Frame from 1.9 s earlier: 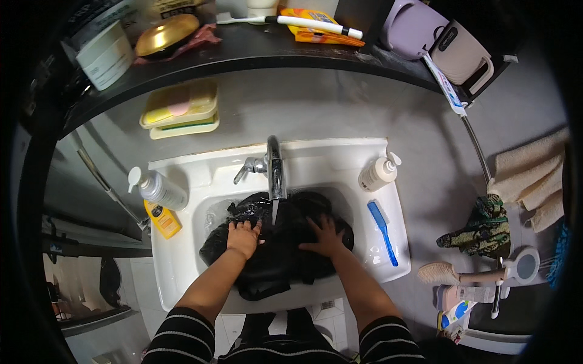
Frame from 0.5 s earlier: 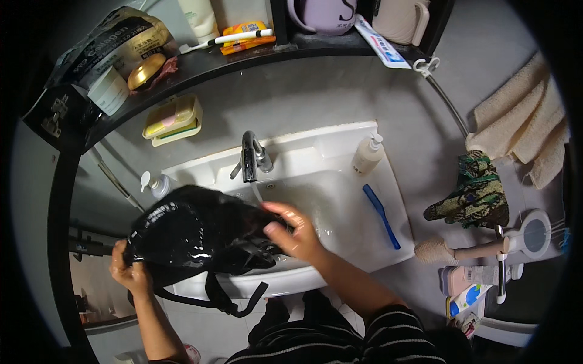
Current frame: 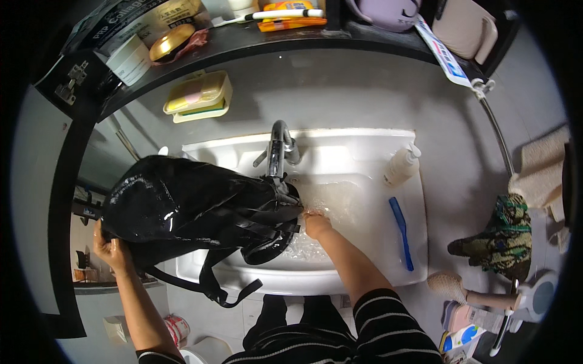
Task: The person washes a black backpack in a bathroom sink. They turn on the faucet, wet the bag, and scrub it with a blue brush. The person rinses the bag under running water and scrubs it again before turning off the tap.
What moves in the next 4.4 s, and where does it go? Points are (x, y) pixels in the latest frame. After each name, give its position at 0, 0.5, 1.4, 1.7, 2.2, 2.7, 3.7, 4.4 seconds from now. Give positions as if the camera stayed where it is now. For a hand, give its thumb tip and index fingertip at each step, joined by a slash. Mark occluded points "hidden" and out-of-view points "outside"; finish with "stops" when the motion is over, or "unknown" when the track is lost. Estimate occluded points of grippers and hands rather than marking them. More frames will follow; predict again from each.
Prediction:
black backpack: (196, 211) (188, 238) (210, 245) (235, 227) (249, 212) (275, 225) (270, 221) (280, 223)
left hand: (113, 225)/(108, 217) (111, 259)/(108, 253) (135, 256)/(131, 244) (138, 230)/(132, 216) (183, 210)/(175, 200) (217, 232)/(210, 224) (253, 192)/(258, 194) (257, 194)/(261, 202)
right hand: (310, 223)/(305, 214) (299, 221)/(298, 208) (297, 220)/(294, 211) (333, 215)/(328, 204) (375, 207)/(384, 197) (316, 203)/(339, 198) (316, 187)/(333, 161) (366, 206)/(374, 189)

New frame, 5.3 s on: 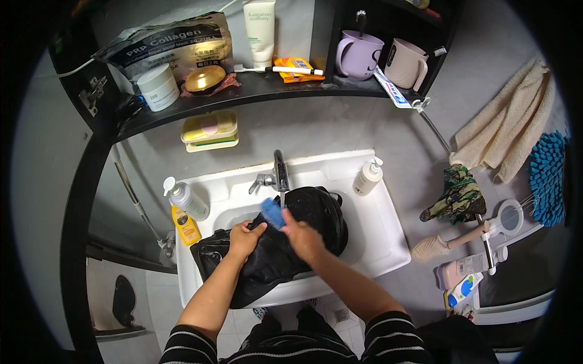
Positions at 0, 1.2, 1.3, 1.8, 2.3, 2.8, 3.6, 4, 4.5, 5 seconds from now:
black backpack: (273, 246) (276, 237) (273, 238) (273, 240) (267, 233) (281, 245) (291, 258) (296, 256) (291, 254) (291, 256)
blue scrub brush: (276, 217) (309, 237) (312, 236) (272, 230) (329, 206) (317, 237) (322, 235) (275, 232) (277, 221) (297, 223)
left hand: (265, 225)/(261, 228) (252, 209)/(247, 210) (250, 212)/(244, 211) (259, 235)/(242, 211) (255, 224)/(259, 215) (275, 283)/(286, 268) (251, 264)/(245, 262) (240, 256)/(231, 241) (234, 255)/(229, 238) (234, 253)/(221, 236)
right hand: (287, 227)/(289, 210) (304, 247)/(309, 236) (310, 247)/(315, 235) (276, 244)/(278, 228) (333, 219)/(338, 203) (331, 249)/(332, 234) (334, 241)/(340, 237) (289, 241)/(291, 237) (291, 236)/(293, 230) (308, 233)/(312, 229)

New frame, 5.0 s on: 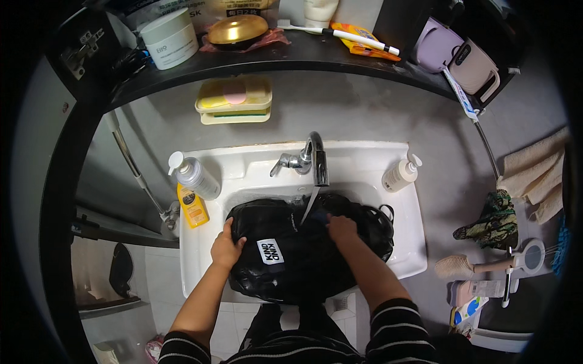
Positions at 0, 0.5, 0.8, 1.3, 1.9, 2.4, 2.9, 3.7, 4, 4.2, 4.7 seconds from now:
black backpack: (305, 248) (305, 248) (305, 248) (303, 247) (269, 255) (292, 254) (314, 248) (323, 250) stops
blue scrub brush: (322, 217) (329, 215) (316, 226) (278, 223) (318, 222) (298, 218) (273, 218) (291, 206) (314, 209) (266, 214) (273, 232)
left hand: (244, 241)/(231, 220) (272, 204)/(251, 179) (292, 197)/(280, 181) (240, 242)/(232, 237) (200, 258)/(193, 253) (230, 256)/(220, 253) (260, 251)/(246, 248) (267, 248)/(250, 244) (267, 247)/(250, 241) (267, 247)/(251, 241) (253, 231)/(254, 231)
right hand: (326, 225)/(330, 220) (335, 226)/(337, 216) (321, 240)/(321, 227) (291, 234)/(292, 230) (323, 233)/(323, 226) (306, 230)/(306, 221) (283, 232)/(283, 221) (295, 220)/(299, 216) (318, 218)/(321, 214) (275, 224)/(277, 221) (285, 246)/(283, 236)

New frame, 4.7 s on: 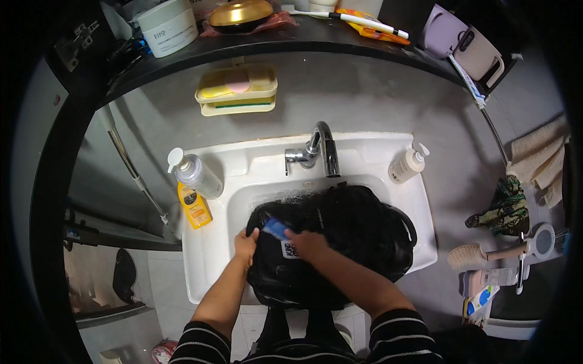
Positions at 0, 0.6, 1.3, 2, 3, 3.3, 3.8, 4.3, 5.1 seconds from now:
black backpack: (328, 246) (318, 245) (315, 250) (305, 231) (309, 229) (308, 228) (313, 224) (310, 229) (273, 230)
blue scrub brush: (278, 229) (352, 222) (348, 222) (329, 211) (314, 209) (286, 221) (293, 212) (323, 214) (294, 228)
left hand: (257, 229)/(258, 230) (282, 271)/(268, 257) (275, 228)/(265, 240) (280, 243)/(260, 218) (297, 208)/(274, 198) (265, 213)/(250, 222) (273, 221)/(259, 221) (271, 265)/(245, 247) (199, 231)/(209, 234)
right hand: (292, 243)/(288, 233) (356, 233)/(356, 224) (365, 244)/(362, 227) (337, 227)/(334, 215) (323, 220)/(322, 211) (298, 241)/(294, 226) (303, 226)/(300, 217) (334, 230)/(331, 219) (309, 250)/(307, 233)

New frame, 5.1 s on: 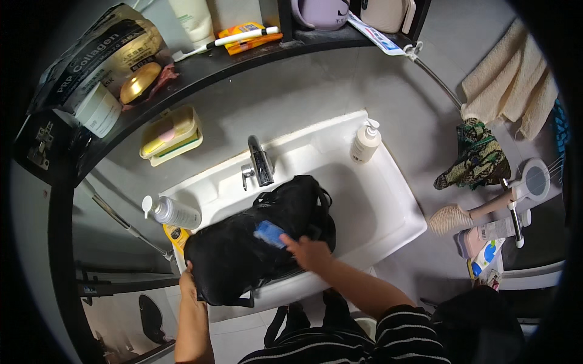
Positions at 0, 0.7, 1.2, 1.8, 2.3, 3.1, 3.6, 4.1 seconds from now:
black backpack: (258, 241) (266, 236) (260, 248) (266, 249) (271, 252) (275, 254) (272, 251) (272, 257)
blue scrub brush: (272, 235) (281, 234) (274, 194) (292, 223) (281, 227) (301, 212) (384, 185) (386, 197)
left hand: (191, 259)/(201, 259) (238, 283)/(207, 270) (195, 262)/(185, 255) (224, 267)/(204, 258) (244, 296)/(224, 285) (242, 294)/(225, 293) (238, 293)/(214, 284) (229, 293)/(218, 283)
right hand: (292, 251)/(286, 235) (305, 250)/(291, 219) (302, 218)/(304, 195) (299, 231)/(296, 221) (292, 232)/(290, 224) (308, 224)/(312, 220) (389, 201)/(389, 187) (331, 272)/(321, 234)

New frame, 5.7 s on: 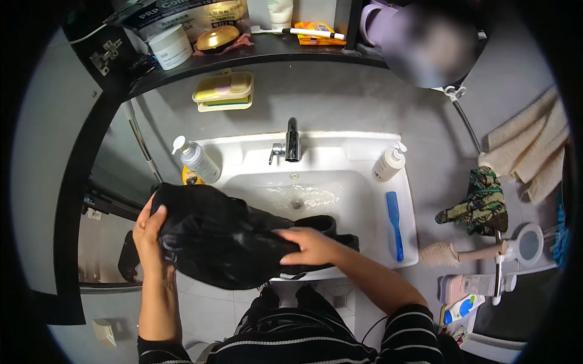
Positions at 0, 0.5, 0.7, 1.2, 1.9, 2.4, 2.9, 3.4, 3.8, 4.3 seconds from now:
black backpack: (232, 237) (216, 227) (219, 220) (225, 230) (259, 220) (240, 244) (256, 237) (262, 228) (268, 210) (269, 188)
left hand: (157, 209)/(161, 192) (149, 234)/(135, 215) (157, 227)/(142, 212) (184, 209)/(165, 187) (169, 188)/(178, 160) (140, 216)/(150, 199) (177, 205)/(180, 201) (200, 223)/(193, 215) (229, 176)/(208, 176) (245, 176)/(220, 151)
right hand: (288, 254)/(276, 231) (297, 219)/(295, 205) (299, 222)/(299, 208) (300, 229)/(310, 219) (341, 212)/(340, 204) (322, 236)/(321, 230) (298, 225)/(311, 225) (256, 176)/(266, 160) (302, 204)/(284, 194) (298, 187)/(297, 178)

